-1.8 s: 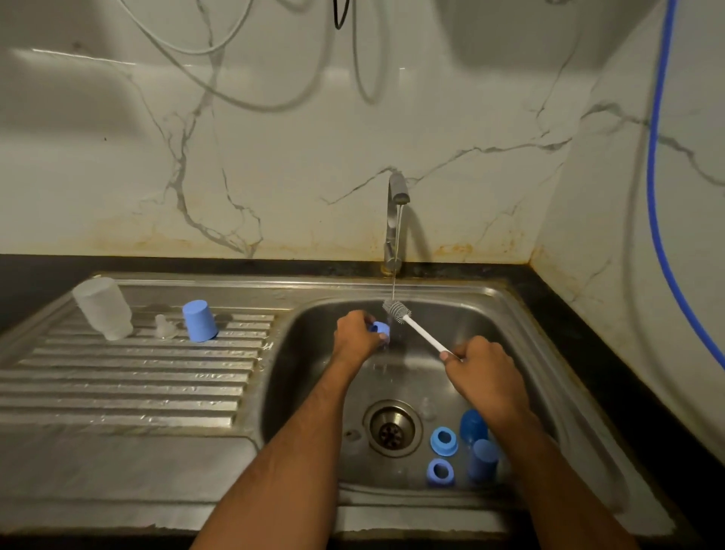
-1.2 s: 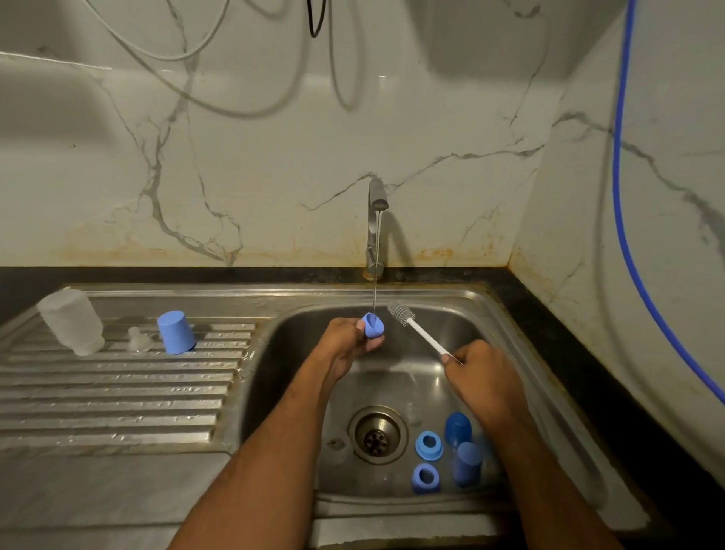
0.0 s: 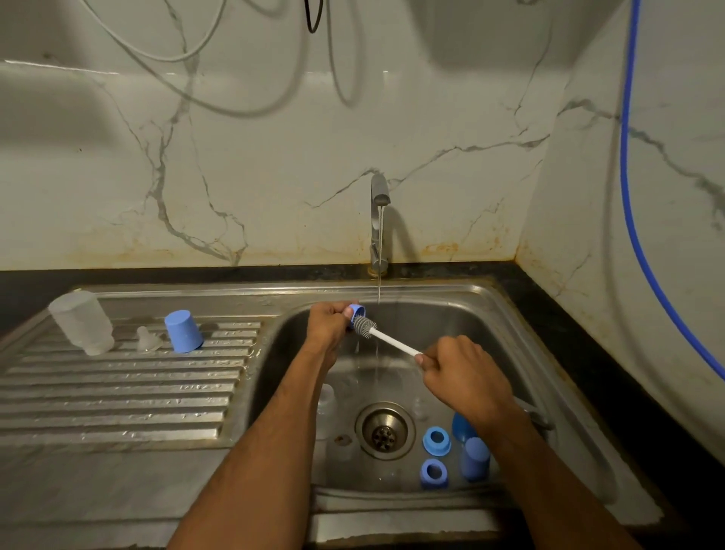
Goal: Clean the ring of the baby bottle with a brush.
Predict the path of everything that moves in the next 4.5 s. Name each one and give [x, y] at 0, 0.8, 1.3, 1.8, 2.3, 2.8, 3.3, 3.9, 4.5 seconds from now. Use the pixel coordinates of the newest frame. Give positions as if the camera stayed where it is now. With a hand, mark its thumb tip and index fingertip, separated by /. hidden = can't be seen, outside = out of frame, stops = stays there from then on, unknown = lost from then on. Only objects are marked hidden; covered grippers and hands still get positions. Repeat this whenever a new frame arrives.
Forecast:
blue bottle ring: [356, 312] [356, 313] [352, 312] [355, 314] [352, 316] [354, 315] [353, 324] [352, 313] [343, 324]
white bottle brush with grey bristles: [406, 348] [407, 349] [405, 348] [412, 340] [404, 352] [411, 349] [400, 344] [394, 332] [388, 342]
left hand: [349, 313]/[354, 309] [349, 312]/[353, 307] [347, 311]/[350, 306] [350, 312]/[354, 306] [346, 314]/[351, 310] [350, 318]/[348, 307] [351, 326]/[354, 318] [353, 320]/[354, 306] [337, 335]/[344, 314]
right hand: [420, 353]/[432, 370] [421, 354]/[433, 367] [420, 351]/[437, 370] [428, 343]/[439, 365] [416, 356]/[432, 374] [427, 353]/[443, 373] [415, 351]/[427, 378] [406, 343]/[416, 364] [396, 351]/[406, 373]

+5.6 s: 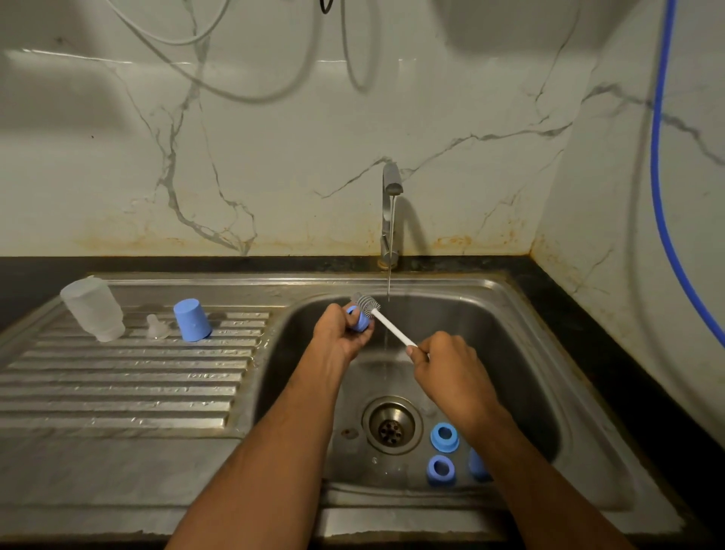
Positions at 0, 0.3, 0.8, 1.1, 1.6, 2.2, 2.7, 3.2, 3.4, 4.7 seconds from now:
blue bottle ring: [358, 319] [345, 316] [352, 315] [354, 309] [353, 312] [367, 310] [355, 320] [354, 308] [361, 310] [372, 312]
white bottle brush with grey bristles: [399, 335] [395, 342] [399, 337] [399, 329] [399, 333] [413, 331] [431, 338] [399, 335] [413, 337] [412, 333]
left hand: [351, 323]/[358, 309] [348, 320]/[352, 308] [353, 311]/[361, 305] [351, 312]/[356, 300] [346, 317]/[353, 307] [361, 319]/[366, 304] [346, 318]/[344, 311] [354, 302]/[362, 302] [356, 307]/[366, 311] [365, 310]/[374, 309]
right hand: [407, 344]/[417, 364] [404, 353]/[415, 374] [408, 347]/[417, 370] [406, 340]/[415, 363] [407, 343]/[416, 363] [422, 342]/[432, 362] [444, 346]/[453, 364] [413, 346]/[420, 368] [425, 347]/[432, 365] [421, 343]/[431, 365]

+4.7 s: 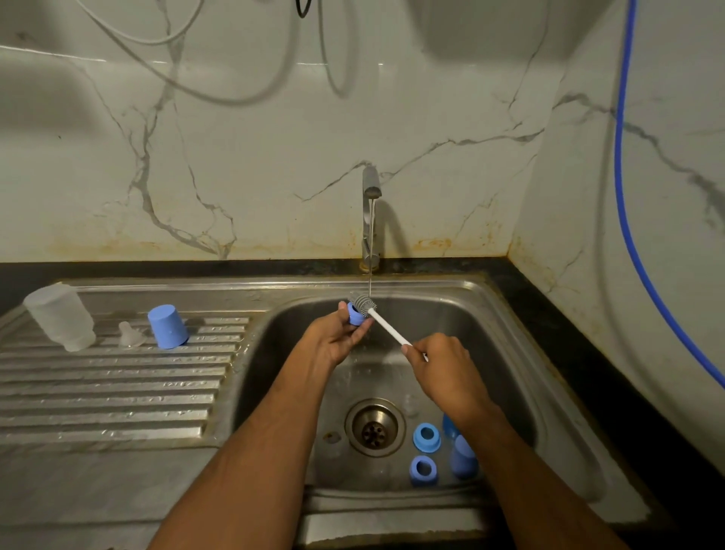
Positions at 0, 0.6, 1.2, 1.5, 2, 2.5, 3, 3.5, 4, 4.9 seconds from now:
blue bottle ring: [356, 314] [359, 318] [374, 314] [380, 321] [371, 314] [369, 321] [373, 320] [372, 309] [365, 318] [233, 334]
white bottle brush with grey bristles: [395, 335] [429, 315] [433, 312] [434, 315] [427, 313] [429, 315] [431, 316] [433, 315] [427, 338] [291, 345]
left hand: [349, 312]/[358, 311] [350, 318]/[357, 315] [369, 314]/[373, 310] [375, 319]/[381, 313] [375, 310]/[368, 311] [385, 330]/[373, 321] [390, 331]/[375, 319] [391, 316]/[374, 310] [381, 325]/[369, 321] [235, 346]/[226, 337]
right hand: [404, 344]/[414, 365] [438, 328]/[440, 350] [444, 325]/[445, 343] [445, 328]/[448, 346] [438, 326]/[442, 344] [441, 328]/[444, 347] [442, 329]/[445, 347] [443, 327]/[446, 345] [440, 353]/[447, 369] [301, 355]/[313, 371]

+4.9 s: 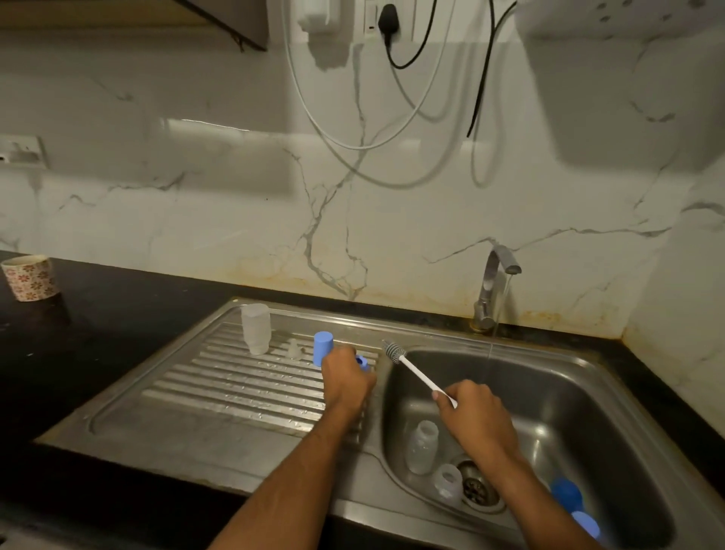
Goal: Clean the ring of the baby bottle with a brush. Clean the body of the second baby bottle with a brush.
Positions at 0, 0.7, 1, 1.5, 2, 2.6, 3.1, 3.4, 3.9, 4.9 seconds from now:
blue bottle ring: [361, 363] [357, 356] [356, 356] [347, 357] stops
white bottle brush with grey bristles: [426, 380] [413, 376] [419, 374] [456, 372] [495, 378] [521, 402] [537, 380] [539, 384] [529, 384] [524, 398]
small clear baby bottle body: [423, 447] [423, 447] [423, 447] [423, 447] [428, 422] [449, 414] [489, 376] [489, 390] [477, 382] [446, 358]
left hand: [369, 373]/[362, 365] [356, 361]/[354, 357] [356, 360]/[349, 347] [412, 373]/[403, 357] [427, 440]/[421, 403] [452, 421]/[438, 393] [476, 361]/[454, 362] [482, 371]/[466, 369] [463, 349]/[466, 375] [428, 328]/[417, 351]
right hand: [436, 389]/[442, 406] [422, 382]/[431, 403] [429, 380]/[434, 398] [466, 385]/[472, 402] [505, 391]/[517, 409] [532, 414]/[543, 432] [549, 394]/[555, 408] [551, 396]/[558, 412] [541, 397]/[549, 416] [536, 407]/[548, 428]

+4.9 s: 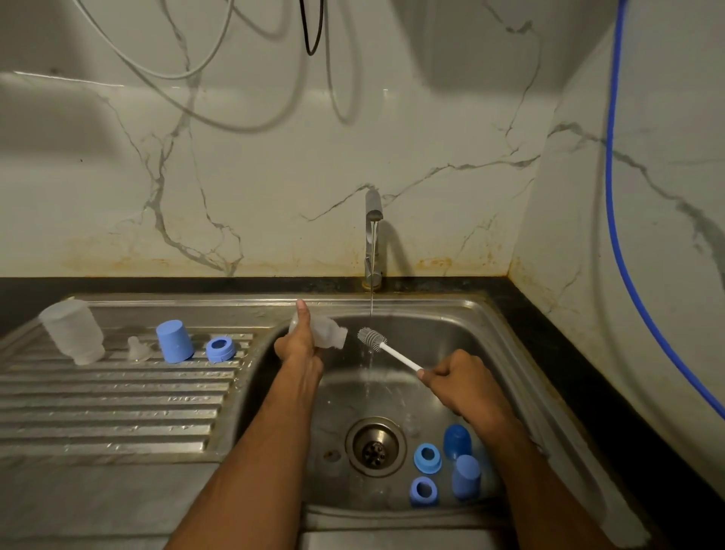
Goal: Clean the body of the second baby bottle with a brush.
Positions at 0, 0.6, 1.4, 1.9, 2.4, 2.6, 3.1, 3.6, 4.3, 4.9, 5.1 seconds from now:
white bottle brush with grey bristles: [407, 361] [393, 365] [388, 368] [390, 348] [381, 353] [388, 347] [375, 358] [389, 349] [391, 344] [391, 349] [396, 356]
small clear baby bottle body: [322, 332] [315, 336] [335, 329] [329, 320] [327, 316] [334, 317] [324, 318] [333, 317] [335, 312] [326, 315] [310, 315]
left hand: [305, 300]/[301, 327] [309, 305]/[314, 325] [339, 312]/[334, 323] [334, 301]/[330, 312] [331, 297]/[328, 307] [340, 300]/[333, 308] [328, 299]/[329, 311] [342, 300]/[335, 307] [343, 296]/[337, 300] [333, 298]/[327, 306] [314, 294]/[308, 305]
right hand: [419, 369]/[431, 388] [409, 372]/[417, 392] [399, 391]/[397, 384] [401, 358]/[409, 364] [393, 363]/[399, 382] [402, 356]/[410, 372] [388, 366]/[397, 381] [403, 355]/[409, 373] [405, 353]/[410, 373] [406, 357]/[418, 384] [415, 362]/[425, 388]

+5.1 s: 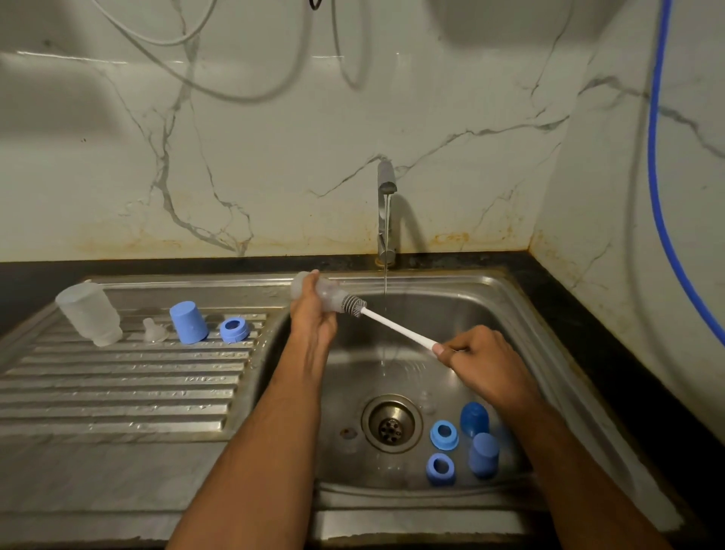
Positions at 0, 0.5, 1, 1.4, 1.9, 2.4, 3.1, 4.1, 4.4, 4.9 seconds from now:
white bottle brush with grey bristles: [412, 336] [407, 336] [408, 337] [409, 336] [405, 333] [405, 334] [407, 335] [414, 333] [408, 335] [428, 339]
small clear baby bottle body: [324, 294] [325, 296] [335, 297] [332, 300] [338, 291] [331, 297] [340, 293] [332, 296] stops
left hand: [327, 273]/[322, 284] [324, 271]/[316, 288] [335, 281]/[332, 288] [340, 285]/[328, 292] [346, 275]/[332, 286] [339, 280]/[328, 289] [342, 281]/[331, 293] [328, 282]/[324, 282] [340, 281]/[328, 289] [338, 279]/[322, 292]
right hand: [433, 342]/[443, 368] [429, 343]/[438, 366] [429, 344]/[440, 367] [428, 345]/[436, 365] [425, 341]/[435, 363] [424, 343]/[434, 364] [428, 343]/[439, 361] [435, 341]/[444, 361] [428, 345]/[438, 365] [449, 348]/[460, 370]

